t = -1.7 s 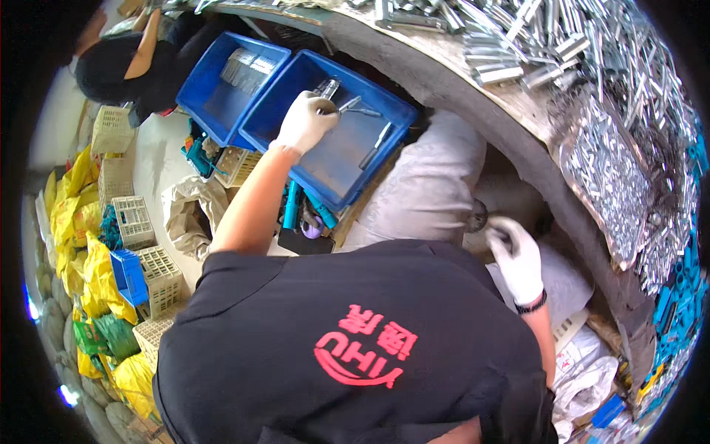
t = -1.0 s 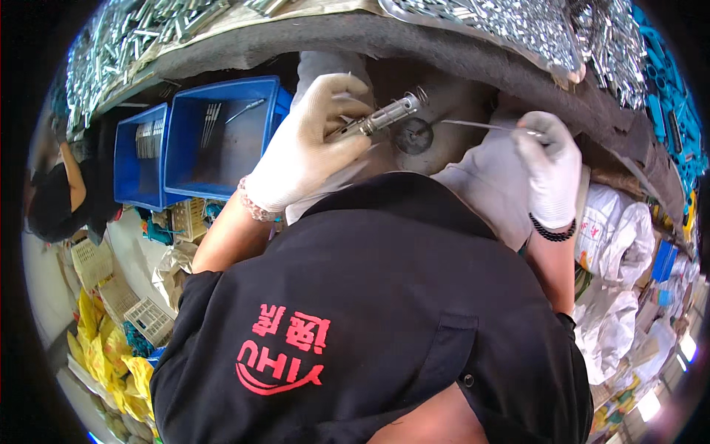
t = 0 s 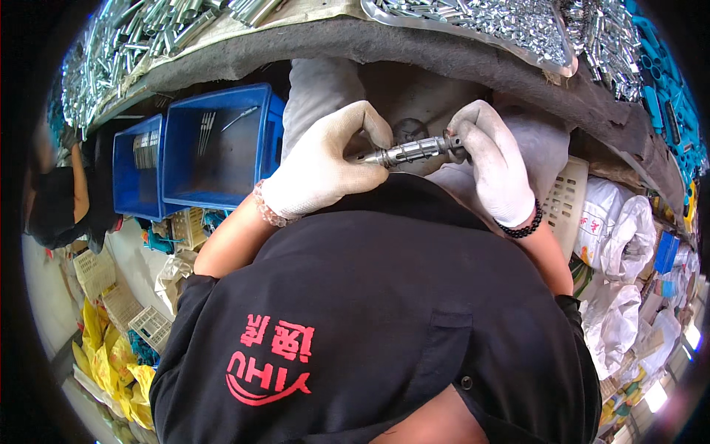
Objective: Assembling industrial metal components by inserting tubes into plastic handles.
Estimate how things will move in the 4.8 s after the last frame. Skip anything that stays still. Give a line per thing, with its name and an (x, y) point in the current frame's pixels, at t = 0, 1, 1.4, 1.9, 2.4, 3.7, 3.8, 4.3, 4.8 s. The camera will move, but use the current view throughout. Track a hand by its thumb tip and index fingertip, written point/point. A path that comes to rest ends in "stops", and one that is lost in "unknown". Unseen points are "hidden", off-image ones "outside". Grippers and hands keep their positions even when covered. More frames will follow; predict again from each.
steel barrel tube: (397, 154) (394, 139) (374, 139) (370, 144) (364, 151) (340, 165) (339, 167) (341, 169) (345, 164)
thin steel firing pin rod: (455, 142) (441, 121) (430, 110) (434, 112) hidden hidden hidden hidden hidden
blue plastic sleeve: hidden hidden hidden (510, 126) (435, 136) (394, 105) (391, 107) (389, 116) (408, 117)
left hand: (381, 170)/(382, 145) (374, 135)/(374, 132) (353, 137)/(357, 139) (361, 130)/(362, 132) (381, 119)/(382, 123) (379, 109)/(400, 122) (377, 109)/(397, 124) (382, 118)/(402, 116) (383, 130)/(403, 106)

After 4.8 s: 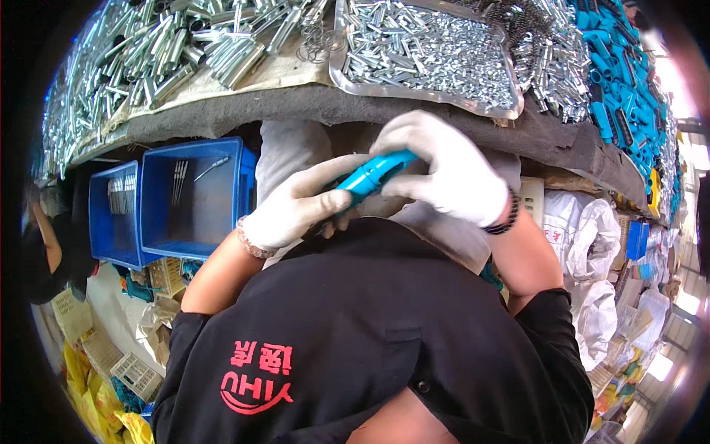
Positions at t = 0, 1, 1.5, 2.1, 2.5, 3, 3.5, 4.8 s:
steel barrel tube: (319, 223) (344, 213) (325, 214) (331, 231) (314, 232) (344, 176) (288, 145) (286, 216)
blue plastic sleeve: (371, 178) (382, 131) (347, 134) (353, 131) (351, 150) (330, 83) (243, 67) (277, 129)
left hand: (351, 194)/(365, 164) (370, 158)/(375, 112) (336, 122)/(359, 134) (316, 106)/(374, 133) (319, 120)/(382, 159) (297, 76)/(356, 85) (219, 65)/(265, 50) (261, 124)/(304, 128)
right hand: (396, 185)/(390, 153) (389, 147)/(400, 139) (464, 73)/(467, 66) (367, 148)/(377, 135) (363, 174)/(375, 154) (332, 173)/(338, 194) (380, 142)/(382, 116) outside

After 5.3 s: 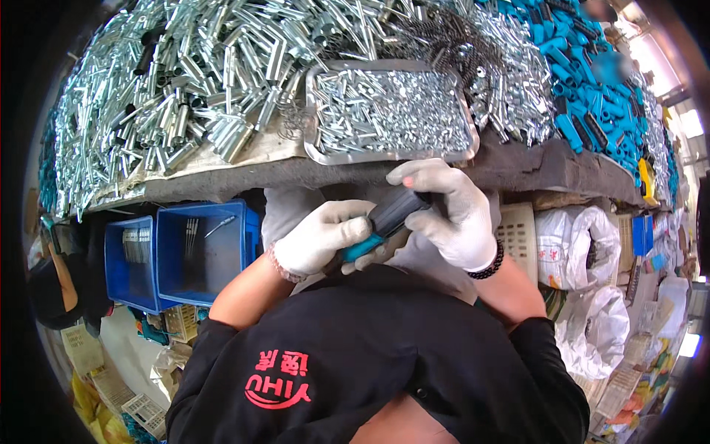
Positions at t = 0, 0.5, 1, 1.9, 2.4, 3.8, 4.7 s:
blue plastic sleeve: (362, 246) (337, 241) (341, 226) (356, 229) (339, 233) (328, 260) hidden
black ribbed grip sleeve: (397, 211) (345, 202) (361, 209) (380, 218) (362, 216) (362, 253) (372, 234)
dark coil spring: hidden hidden (463, 116) (420, 207) (396, 189) hidden hidden
blue pistol-grip handle: hidden hidden hidden hidden (525, 111) (437, 221) (450, 243)
left hand: (368, 219)/(389, 235) (348, 218)/(358, 214) (365, 231)/(368, 211) (384, 248)/(377, 205) (369, 240)/(359, 208) (357, 283)/(351, 239) (360, 261)/(354, 218)
right hand: (403, 223)/(410, 187) (505, 83)/(508, 73) (474, 125)/(473, 109) (445, 190)/(451, 178) (544, 125)/(526, 103) (464, 236)/(439, 205) (432, 223)/(427, 215)

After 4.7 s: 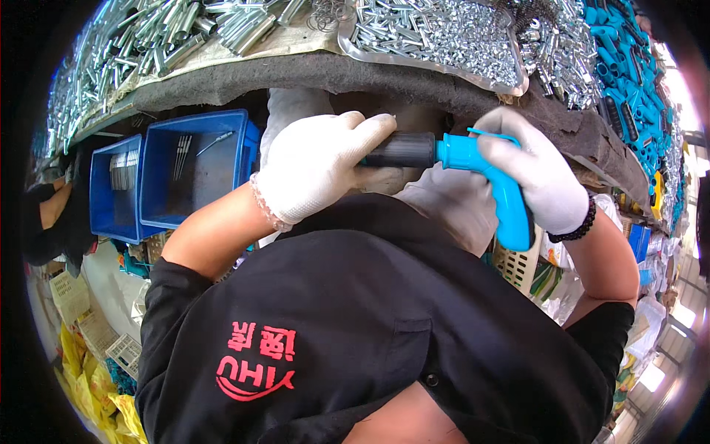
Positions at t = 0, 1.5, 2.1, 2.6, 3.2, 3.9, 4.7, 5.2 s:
blue plastic sleeve: hidden (349, 209) (382, 180) (388, 173) (378, 159) hidden hidden (301, 168)
black ribbed grip sleeve: (399, 150) (407, 200) (424, 179) (425, 168) (415, 153) (382, 139) (376, 145) (268, 123)
blue pistol-grip handle: (496, 172) (523, 161) (505, 188) (508, 172) (513, 170) (480, 128) (485, 135) (156, 56)
left hand: (380, 180)/(381, 128) (400, 205)/(391, 229) (412, 213)/(416, 165) (417, 197)/(413, 155) (408, 181)/(404, 146) (383, 178)/(391, 148) (393, 176)/(400, 160) (328, 170)/(338, 148)
right hand: (484, 143)/(470, 137) (479, 209)/(480, 205) (488, 208)/(493, 181) (482, 190)/(482, 162) (505, 129)/(484, 107) (577, 225)/(561, 172) (581, 266)/(596, 243) (585, 107)/(585, 90)

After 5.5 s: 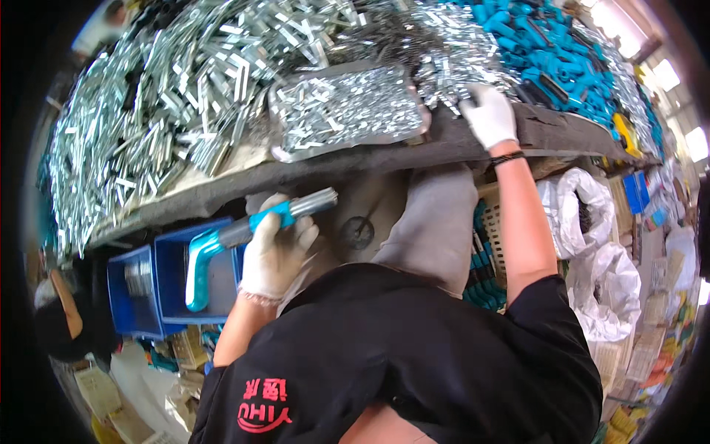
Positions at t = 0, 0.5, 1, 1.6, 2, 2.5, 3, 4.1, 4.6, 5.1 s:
steel barrel tube: (313, 203) (336, 220) (341, 222) (349, 227) (349, 225) (350, 224) hidden hidden hidden hidden
blue plastic sleeve: (273, 218) (288, 228) (295, 228) (303, 230) (303, 228) (305, 227) (341, 221) hidden hidden (354, 219)
black ribbed grip sleeve: (236, 233) (248, 237) (255, 236) (265, 234) (266, 232) (267, 231) (324, 221) hidden hidden (372, 226)
blue pistol-grip handle: (201, 260) (208, 256) (211, 253) (220, 250) (221, 247) (223, 245) (248, 242) hidden hidden (414, 231)
left hand: (270, 210)/(282, 196) (297, 228)/(312, 207) (306, 227)/(316, 209) (312, 227)/(322, 211) (313, 224)/(322, 210) (316, 223)/(324, 209) (348, 223)/(346, 207) (373, 229)/(372, 228) (374, 229)/(371, 227) (345, 233)/(355, 216)
right hand: (468, 103)/(468, 86) (364, 224)/(361, 209) (371, 220)/(372, 194) (379, 228)/(378, 218) (383, 215)/(380, 211) (384, 224)/(382, 208) (389, 194)/(386, 223) (380, 229)/(384, 225) (376, 229)/(382, 230) (429, 248)/(437, 238)

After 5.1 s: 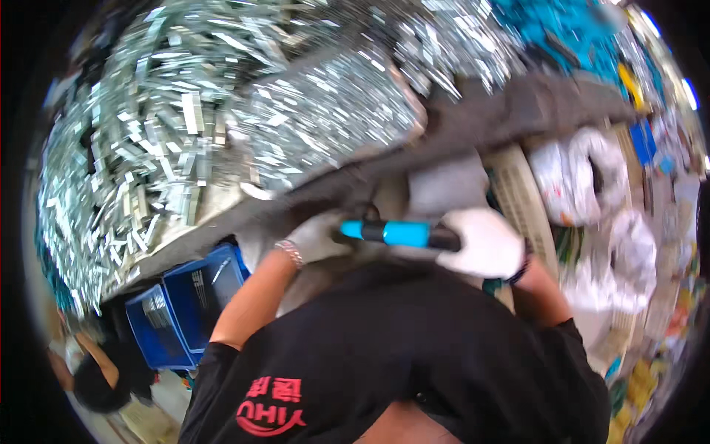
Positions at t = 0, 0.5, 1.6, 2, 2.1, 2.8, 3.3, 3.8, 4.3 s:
steel barrel tube: hidden (513, 199) (495, 207) (494, 207) (495, 206) (494, 206) (496, 208) (492, 203) (492, 203)
blue plastic sleeve: (353, 230) (527, 219) (502, 222) stops
black ribbed grip sleeve: (374, 231) (537, 234) (508, 236) hidden hidden hidden hidden (509, 232) (509, 232)
blue pistol-grip handle: (419, 235) (545, 251) (524, 260) (520, 258) (521, 258) (522, 261) (524, 263) (513, 248) (519, 249)
steel nozzle tip: hidden (503, 184) (489, 197) (488, 197) (489, 196) (489, 197) (490, 198) (485, 193) (485, 193)
left hand: (347, 238)/(355, 218) (415, 225)/(420, 178) (321, 247)/(315, 224) (336, 240)/(334, 220) (333, 238)/(331, 219) (338, 234)/(333, 219) (337, 235)/(334, 215) (338, 229)/(336, 208) (319, 236)/(314, 218)
right hand: (439, 254)/(445, 238) (542, 255)/(549, 246) (507, 248)/(509, 242) (503, 225)/(502, 227) (503, 226)/(503, 226) (501, 232)/(503, 233) (505, 235)/(505, 237) (516, 255)/(514, 255) (480, 302)/(478, 301)

